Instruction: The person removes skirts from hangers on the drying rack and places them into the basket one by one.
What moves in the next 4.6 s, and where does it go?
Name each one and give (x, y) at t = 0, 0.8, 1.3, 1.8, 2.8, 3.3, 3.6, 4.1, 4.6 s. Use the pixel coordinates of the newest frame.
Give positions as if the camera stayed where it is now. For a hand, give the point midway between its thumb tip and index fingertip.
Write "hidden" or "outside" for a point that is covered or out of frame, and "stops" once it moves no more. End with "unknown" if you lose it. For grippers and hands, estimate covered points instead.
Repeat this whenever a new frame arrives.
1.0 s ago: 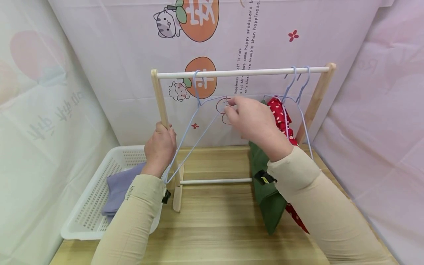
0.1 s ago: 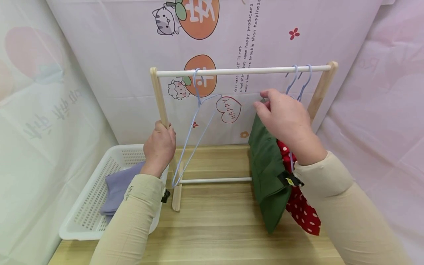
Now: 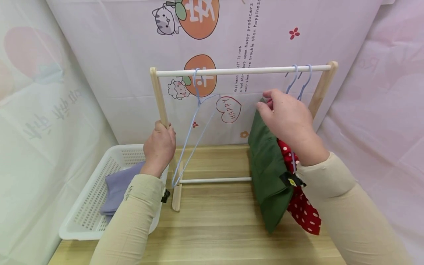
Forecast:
green skirt: (268, 171) (268, 171) (274, 165) (270, 162) (261, 157) (259, 158) (259, 158) (257, 158) (253, 157)
light blue wire hanger: (290, 87) (290, 87) (291, 102) (288, 102) (278, 110) (276, 111) (276, 111) (273, 111) (266, 111)
right hand: (265, 98) (284, 101) (289, 106) (288, 111) (280, 118) (277, 116) (277, 118) (272, 119) (268, 120)

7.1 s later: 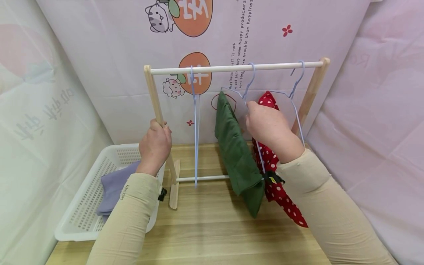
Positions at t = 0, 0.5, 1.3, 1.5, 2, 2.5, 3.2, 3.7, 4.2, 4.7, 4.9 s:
green skirt: (238, 154) (235, 154) (231, 155) (230, 155) (227, 155) (225, 155) (220, 155) (217, 157) (214, 157) stops
light blue wire hanger: (245, 109) (242, 109) (236, 110) (236, 111) (234, 111) (230, 111) (224, 111) (220, 111) (216, 111) stops
right hand: (251, 116) (248, 116) (244, 117) (243, 118) (242, 117) (237, 116) (231, 116) (228, 116) (224, 118) stops

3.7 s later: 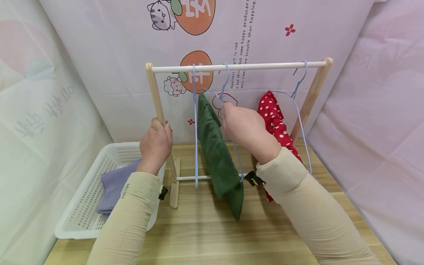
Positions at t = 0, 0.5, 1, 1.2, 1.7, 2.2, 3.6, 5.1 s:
left hand: (168, 124) (168, 124) (168, 123) (168, 124) (168, 124) (169, 123) (172, 127) (209, 156)

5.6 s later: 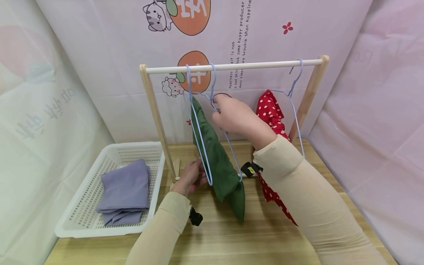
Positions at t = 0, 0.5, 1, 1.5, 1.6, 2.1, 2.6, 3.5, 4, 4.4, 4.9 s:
green skirt: (217, 160) (212, 164) (209, 165) (209, 164) (209, 164) (209, 165) (208, 166) (209, 166) (206, 169) (202, 171) (194, 172)
light blue wire hanger: (215, 113) (215, 121) (216, 123) (218, 124) stops
left hand: (209, 159) (200, 161) (193, 159) (186, 156) (187, 155) (188, 152) (192, 153) (191, 157) (182, 158) (173, 162) (158, 164)

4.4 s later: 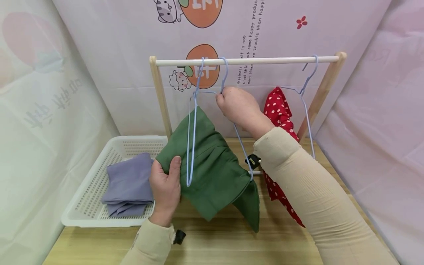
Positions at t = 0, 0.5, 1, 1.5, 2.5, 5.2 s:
green skirt: (209, 167) (201, 169) (195, 169) (184, 169) (169, 170) hidden
left hand: (180, 157) (166, 159) (153, 160) (139, 158) (107, 158) unknown

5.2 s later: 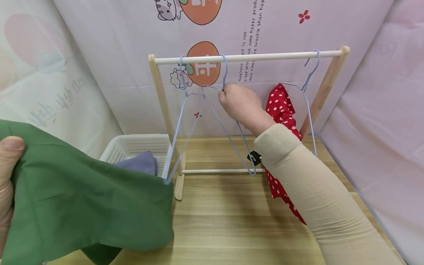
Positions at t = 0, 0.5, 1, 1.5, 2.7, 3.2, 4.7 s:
green skirt: hidden (90, 194) (103, 192) (111, 196) (117, 200) (119, 197) (95, 195)

